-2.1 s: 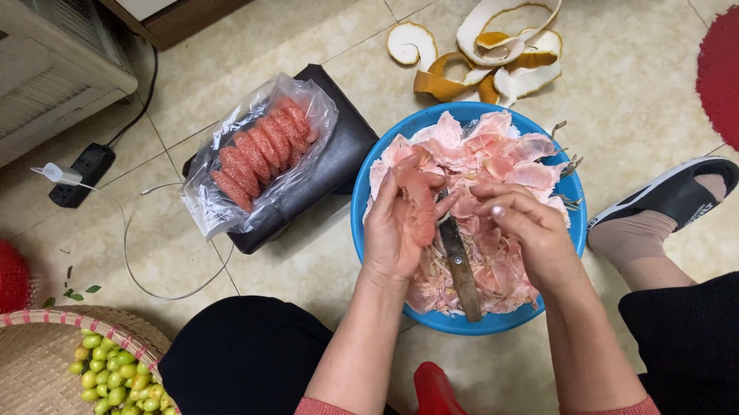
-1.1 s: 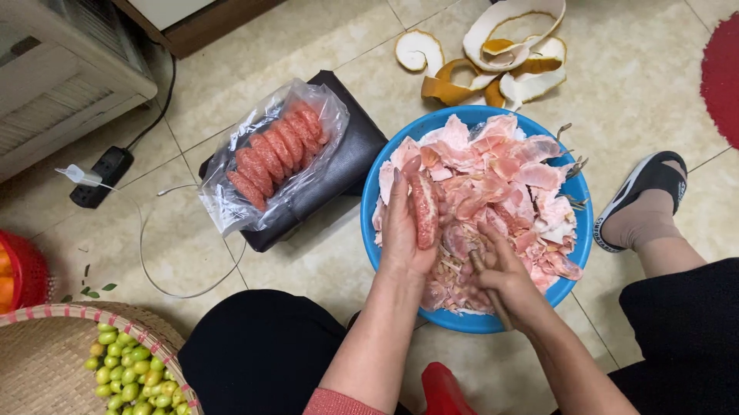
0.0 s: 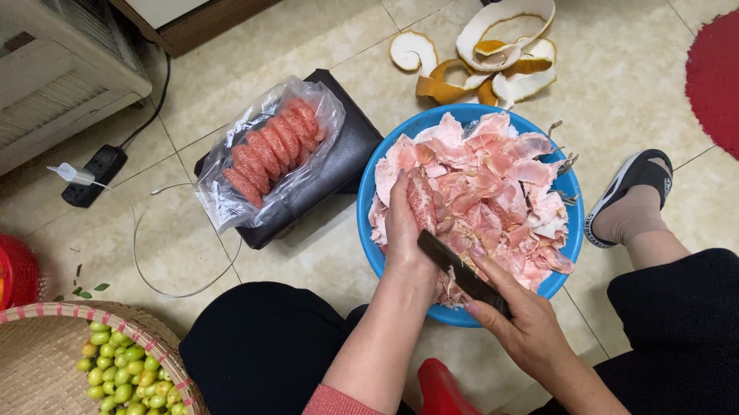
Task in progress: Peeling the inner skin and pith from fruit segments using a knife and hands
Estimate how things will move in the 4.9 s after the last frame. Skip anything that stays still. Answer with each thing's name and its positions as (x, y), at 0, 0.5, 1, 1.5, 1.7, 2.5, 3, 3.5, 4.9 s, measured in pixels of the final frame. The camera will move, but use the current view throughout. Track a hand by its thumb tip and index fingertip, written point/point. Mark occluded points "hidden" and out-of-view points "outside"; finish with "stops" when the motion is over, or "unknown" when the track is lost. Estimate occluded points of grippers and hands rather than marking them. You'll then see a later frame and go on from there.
wooden-handled knife: (477, 286) (463, 266) (547, 268) (471, 277) (468, 278) (465, 258) (489, 251) (607, 219) (474, 235)
peeled pink pomelo segment: (423, 204) (437, 206) (448, 216) (432, 198) (429, 197) (444, 203) (454, 222) (454, 214) (456, 202)
left hand: (404, 172)/(419, 173) (417, 184)/(428, 174) (437, 178)/(440, 164) (399, 176)/(414, 155) (392, 178)/(405, 158) (415, 176)/(426, 159) (447, 180)/(455, 162) (455, 184)/(449, 152) (439, 181)/(443, 155)
right hand: (472, 311)/(478, 261) (458, 288)/(459, 235) (535, 254)/(525, 204) (468, 303)/(478, 236) (460, 296)/(474, 237) (456, 283)/(470, 221) (492, 275)/(477, 228) (629, 214)/(580, 162) (466, 261)/(471, 203)

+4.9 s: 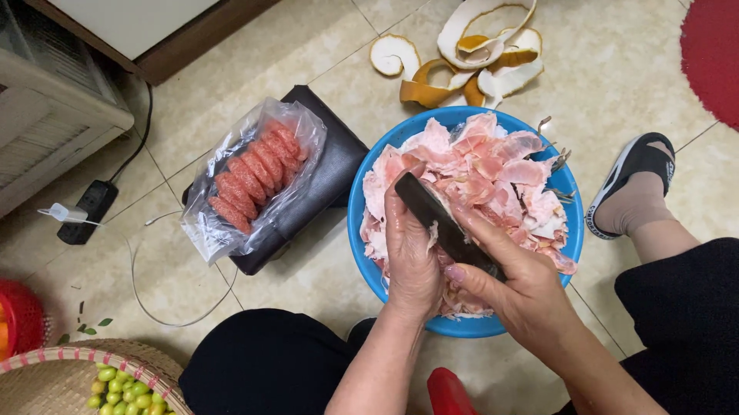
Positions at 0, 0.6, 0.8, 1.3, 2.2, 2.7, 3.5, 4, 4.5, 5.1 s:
wooden-handled knife: (464, 249) (519, 261) (491, 282) (471, 261) (526, 264) (499, 282) (511, 258) (509, 281) (511, 289) (509, 264)
peeled pink pomelo segment: (440, 219) (455, 228) (444, 232) (449, 230) (457, 236) (453, 236) (463, 247) (458, 245) (457, 249) (463, 256)
left hand: (418, 200)/(424, 170) (444, 202)/(453, 176) (424, 196)/(434, 170) (421, 204)/(428, 174) (449, 212)/(456, 185) (436, 205)/(439, 175) (461, 218)/(472, 184) (456, 216)/(466, 186) (450, 221)/(464, 203) (459, 229)/(473, 210)
right hand: (456, 278)/(457, 216) (526, 253)/(475, 219) (480, 296)/(482, 213) (461, 287)/(464, 222) (531, 271)/(492, 222) (484, 296)/(482, 215) (498, 288)/(487, 228) (500, 299)/(482, 222) (497, 299)/(478, 230) (492, 294)/(487, 240)

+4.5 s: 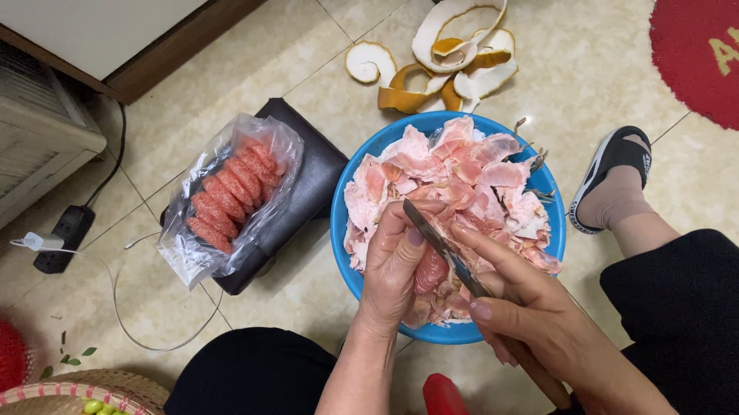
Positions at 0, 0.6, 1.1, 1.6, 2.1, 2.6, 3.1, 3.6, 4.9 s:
wooden-handled knife: (483, 297) (482, 271) (520, 278) (473, 256) (454, 272) stops
peeled pink pomelo segment: (431, 258) (438, 265) (445, 264) (402, 236) (378, 235) (373, 232) (373, 230) (374, 231) (383, 230)
left hand: (421, 231)/(436, 211) (432, 238)/(446, 217) (440, 245)/(450, 238) (384, 206)/(405, 193) (364, 205)/(383, 186) (355, 207)/(372, 186) (354, 207)/(369, 188) (355, 207)/(366, 191) (357, 211)/(359, 194)
right hand: (472, 308)/(451, 237) (469, 301)/(462, 246) (539, 265)/(488, 252) (457, 260)/(453, 228) (500, 241)/(495, 221) (431, 229)/(425, 214) (404, 233)/(399, 231) (425, 212)/(423, 208) (399, 224)/(393, 189)

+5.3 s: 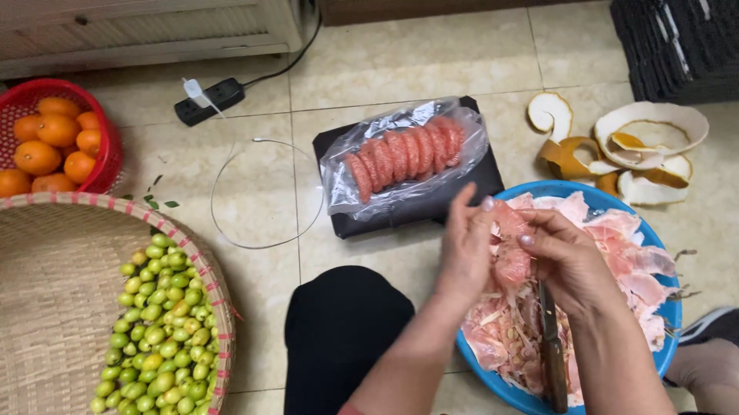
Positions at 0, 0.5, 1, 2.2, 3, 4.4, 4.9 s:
wooden-handled knife: (550, 334) hidden hidden (525, 280) (592, 308) (647, 410) (650, 404)
peeled pink pomelo segment: (510, 244) (391, 168) (365, 160) hidden hidden hidden hidden
pomelo segment with pale membrane: hidden hidden hidden hidden hidden (519, 288) (512, 274)
left hand: (485, 203)/(472, 187) (350, 178)/(348, 170) (354, 178)/(340, 148) (445, 213)/(442, 181) (498, 271)/(500, 255) (535, 278)/(525, 263) (500, 253)/(506, 253)
right hand: (529, 241)/(525, 215) (396, 160)/(391, 139) (368, 155)/(373, 142) (515, 298)/(524, 257) (572, 278)/(567, 260) (606, 361)/(581, 323) (599, 372)/(591, 328)

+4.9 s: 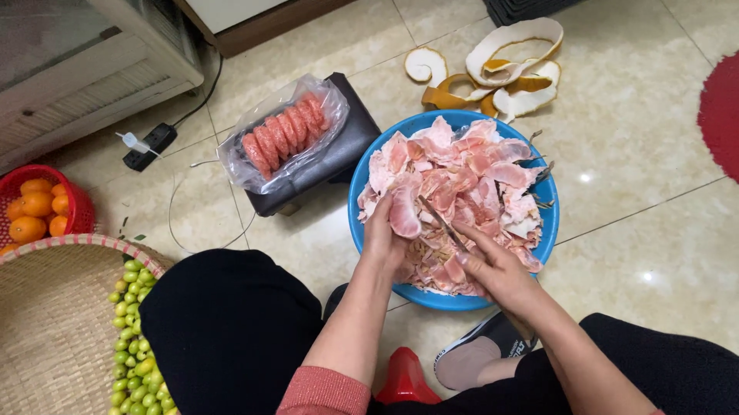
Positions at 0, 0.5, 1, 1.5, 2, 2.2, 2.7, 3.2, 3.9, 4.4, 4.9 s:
wooden-handled knife: (469, 256) (449, 267) (445, 262) (442, 255) (496, 237) (450, 268) (443, 264) (439, 258) (462, 255) (447, 258) (470, 268)
pomelo segment with pale membrane: (404, 209) (400, 207) (406, 209) (422, 224) (417, 231) (419, 224) (415, 222) (422, 227) stops
left hand: (385, 194)/(394, 193) (382, 182)/(392, 191) (389, 182)/(396, 188) (412, 194)/(417, 210) (416, 194)/(415, 214) (407, 204)/(420, 201) (409, 192)/(409, 210) (418, 192)/(421, 207) (417, 193)/(418, 208) (415, 195)/(415, 211) (421, 196)/(422, 213)
right hand: (463, 255)/(458, 226) (440, 279)/(440, 234) (436, 276)/(437, 230) (439, 272)/(429, 241) (498, 220)/(481, 199) (445, 287)/(446, 233) (437, 282)/(433, 234) (431, 274)/(426, 232) (469, 242)/(447, 215) (439, 275)/(438, 226) (460, 248)/(446, 221)

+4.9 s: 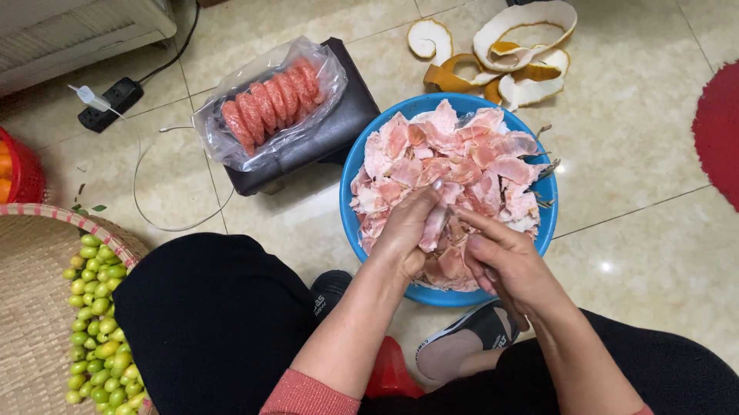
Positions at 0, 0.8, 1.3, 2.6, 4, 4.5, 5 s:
wooden-handled knife: (485, 263) (497, 230) (442, 264) (462, 274) stops
pomelo segment with pale membrane: (435, 220) (442, 260) (383, 203) (439, 226) (424, 204) (428, 207) (434, 213)
left hand: (435, 180)/(435, 199) (459, 229)/(483, 238) (361, 173)/(384, 175) (433, 188)/(438, 205) (415, 182)/(424, 166) (408, 188)/(417, 174) (429, 185)/(428, 177)
right hand: (474, 240)/(459, 209) (496, 207)/(487, 188) (432, 273)/(437, 238) (457, 224)/(454, 216) (458, 216)/(453, 223) (446, 234)/(449, 234) (458, 219)/(468, 222)

